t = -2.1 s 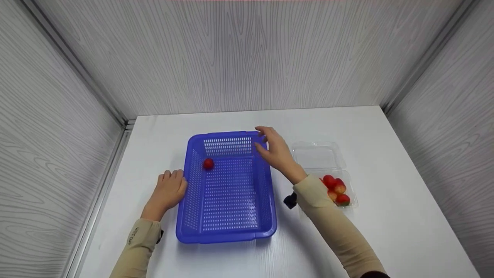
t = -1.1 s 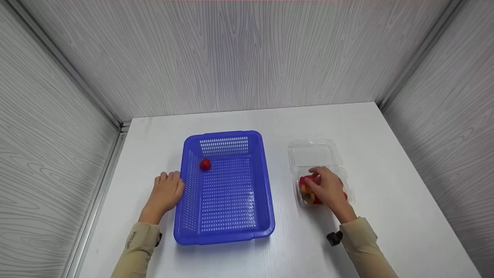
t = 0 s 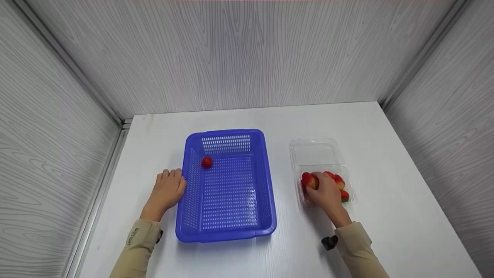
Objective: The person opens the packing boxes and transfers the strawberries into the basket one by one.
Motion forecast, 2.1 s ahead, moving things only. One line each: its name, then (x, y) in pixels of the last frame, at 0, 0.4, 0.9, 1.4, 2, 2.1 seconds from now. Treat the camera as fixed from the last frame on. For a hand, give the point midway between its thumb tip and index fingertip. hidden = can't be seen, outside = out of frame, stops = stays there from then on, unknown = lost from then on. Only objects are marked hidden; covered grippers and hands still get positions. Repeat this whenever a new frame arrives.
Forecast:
red-yellow strawberry with green leaves: (310, 181) (311, 177) (301, 166) (273, 154) (245, 150) hidden
right hand: (305, 179) (306, 175) (296, 164) (270, 151) (242, 147) unknown

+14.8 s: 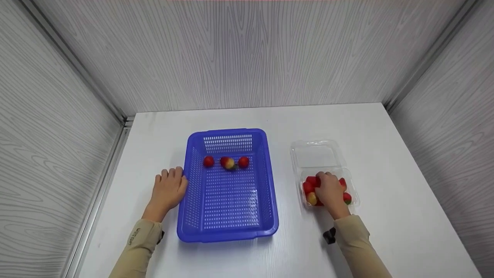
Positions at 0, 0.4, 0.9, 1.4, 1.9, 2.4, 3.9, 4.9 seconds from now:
large red strawberry with yellow base: (313, 181) (313, 181) (317, 176) (319, 175) (306, 162) (268, 153) (214, 178) (212, 181)
right hand: (313, 179) (313, 178) (315, 176) (316, 175) (303, 161) (265, 151) (213, 175) (212, 173)

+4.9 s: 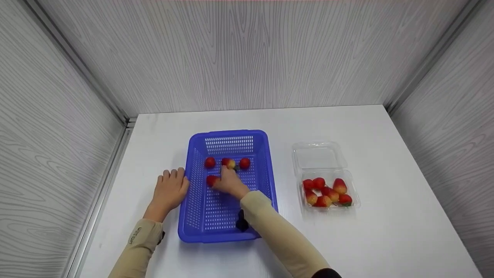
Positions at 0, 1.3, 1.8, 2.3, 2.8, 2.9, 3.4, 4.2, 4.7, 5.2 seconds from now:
small red strawberry: (308, 185) (308, 185) (308, 185) (307, 185) (307, 185) (307, 185) (309, 182) (289, 166) (253, 164) (236, 168)
right hand: (213, 174) (303, 165) (308, 175) (302, 181) (302, 183) (302, 183) (304, 179) (284, 163) (250, 161) (233, 166)

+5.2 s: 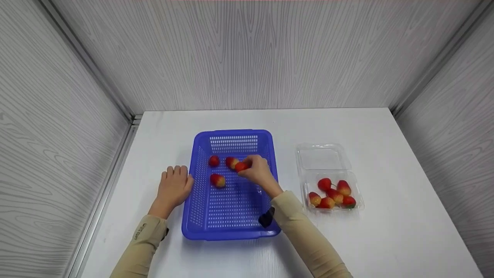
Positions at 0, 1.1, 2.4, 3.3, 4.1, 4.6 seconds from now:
small red strawberry: (241, 167) (234, 181) stops
right hand: (237, 165) (230, 178) (233, 176) (235, 176) (275, 152) (317, 167)

